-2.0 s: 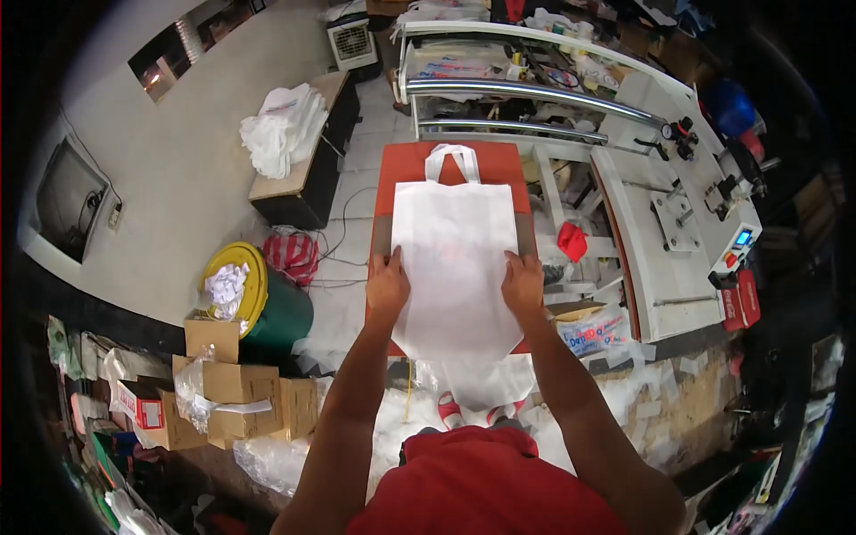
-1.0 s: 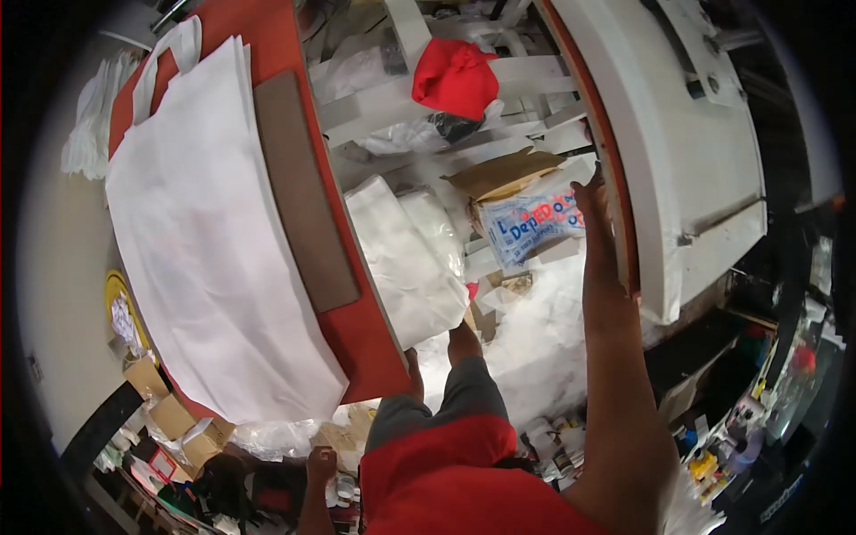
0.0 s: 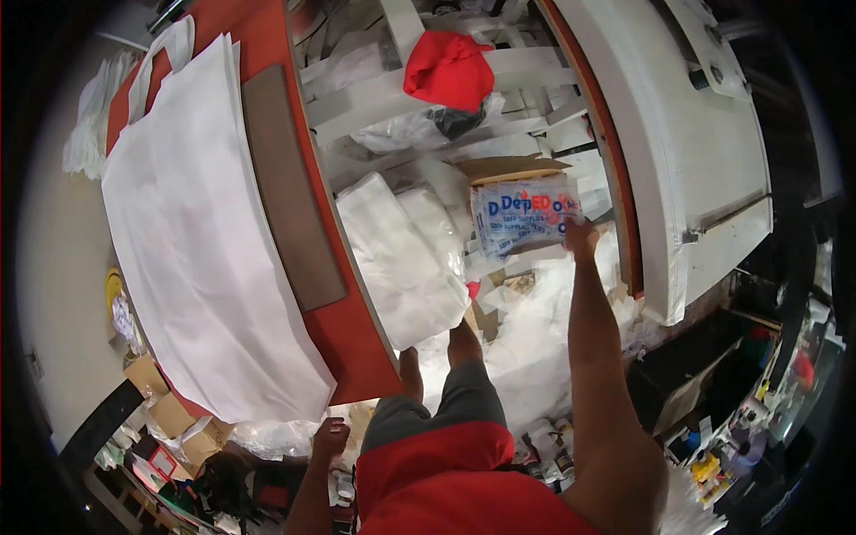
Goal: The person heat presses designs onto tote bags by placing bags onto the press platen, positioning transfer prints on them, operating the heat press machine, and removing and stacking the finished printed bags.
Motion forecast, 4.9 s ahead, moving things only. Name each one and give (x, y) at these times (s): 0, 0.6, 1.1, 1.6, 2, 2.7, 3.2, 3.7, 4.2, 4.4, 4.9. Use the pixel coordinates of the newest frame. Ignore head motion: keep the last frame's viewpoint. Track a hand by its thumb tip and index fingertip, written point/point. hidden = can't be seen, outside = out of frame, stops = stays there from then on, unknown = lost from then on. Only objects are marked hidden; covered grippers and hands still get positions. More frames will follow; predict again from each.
DepED logo transfer sheet: (538, 207) (549, 206) (543, 205) (531, 219) (352, 514) (164, 255) (190, 227) (185, 233) (193, 221) stops
heat press head with control panel: (689, 107) (689, 107) (689, 107) (689, 107) (689, 107) (689, 107) (689, 107) (689, 107) (736, 40) (727, 32) outside
left hand: (347, 424)/(341, 418) (348, 421)/(343, 414) (341, 421)/(336, 415) (340, 427)/(335, 418) (247, 455)/(258, 449) (132, 354)/(109, 335) (142, 349)/(125, 328) (131, 362)/(110, 344) (225, 432)/(218, 427) (273, 441)/(271, 436) (286, 420)/(290, 419)
right hand: (566, 212)/(575, 211) (585, 199)/(597, 194) (567, 191)/(582, 184) (553, 243)/(553, 235) (311, 511)/(302, 494) (167, 316)/(141, 284) (205, 305)/(187, 273) (182, 324)/(153, 290) (814, 217)/(828, 205) (803, 202)/(808, 201) outside/(715, 502)

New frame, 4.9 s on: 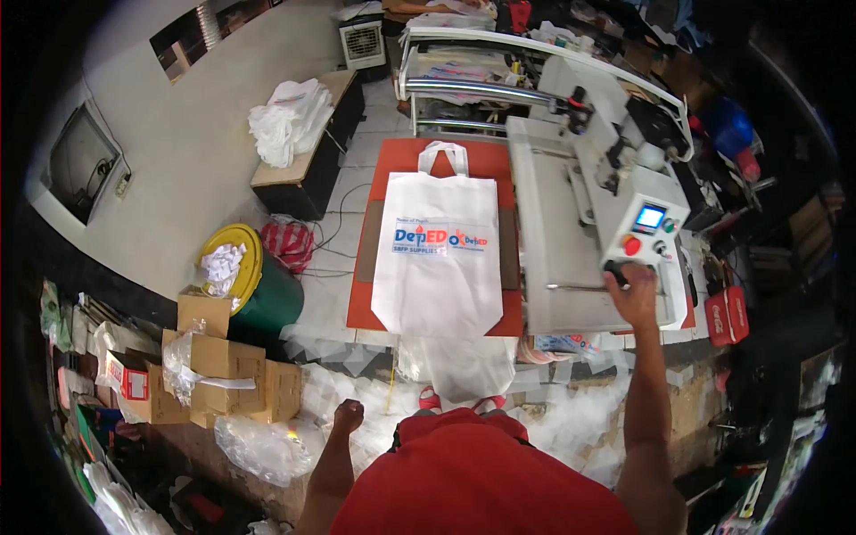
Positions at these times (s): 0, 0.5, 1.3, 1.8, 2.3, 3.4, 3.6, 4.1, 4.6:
heat press head with control panel: (609, 207) (495, 201) (436, 201) stops
white tote bag: hidden hidden (482, 347) (482, 347) (482, 347) (482, 347) (482, 347) (473, 355) (612, 399)
left hand: (360, 402)/(358, 406) (375, 425)/(374, 428) (470, 440)/(468, 439) (523, 282)/(511, 278) (516, 280)/(506, 278) (534, 474)/(526, 473) (536, 519)/(529, 520) outside (562, 416)/(540, 408)
right hand: (610, 275)/(619, 272) (485, 274)/(487, 261) (676, 273)/(675, 271) (679, 256)/(681, 252) (683, 250)/(682, 248) (541, 385)/(542, 385) (509, 347)/(516, 344) (507, 335)/(510, 330) (636, 364)/(633, 341)

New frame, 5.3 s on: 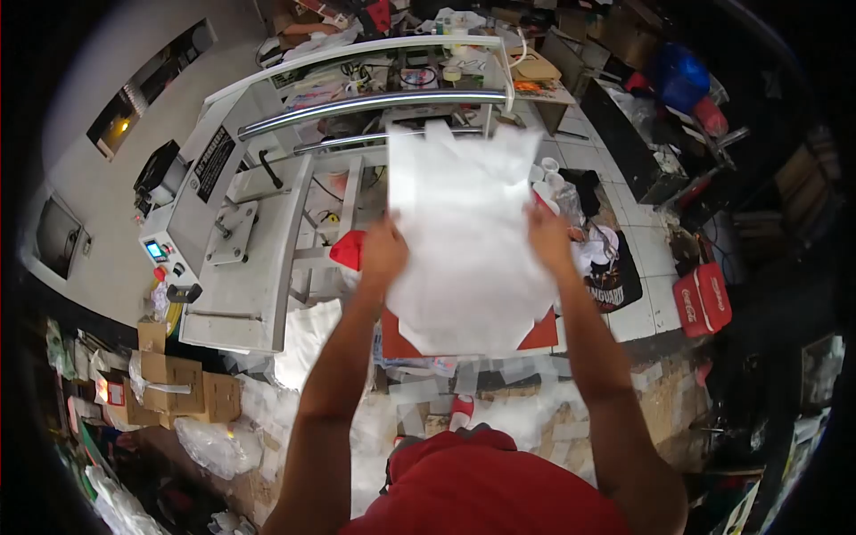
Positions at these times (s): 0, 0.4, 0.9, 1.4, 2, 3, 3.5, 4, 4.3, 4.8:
white tote bag: (465, 241) (462, 268) stops
DepED logo transfer sheet: hidden hidden hidden hidden hidden (421, 349) (505, 377) (508, 361) (513, 361) (514, 358)
left hand: (391, 229)/(394, 212) (410, 270)/(408, 251) (403, 302)/(391, 299) (410, 308)/(402, 306) (363, 351)/(362, 350) (367, 466)/(364, 461) (384, 349)/(379, 339) (387, 341)/(381, 335) (388, 340)/(382, 332) (384, 319)/(382, 313)
right hand: (531, 212)/(529, 208) (517, 262)/(515, 250) (528, 288)/(540, 287) (528, 297)/(537, 295) (565, 314)/(563, 317) (435, 360)/(439, 350) (527, 372)/(534, 354) (548, 345)/(557, 327) (549, 345)/(559, 327) (558, 336)/(556, 334)

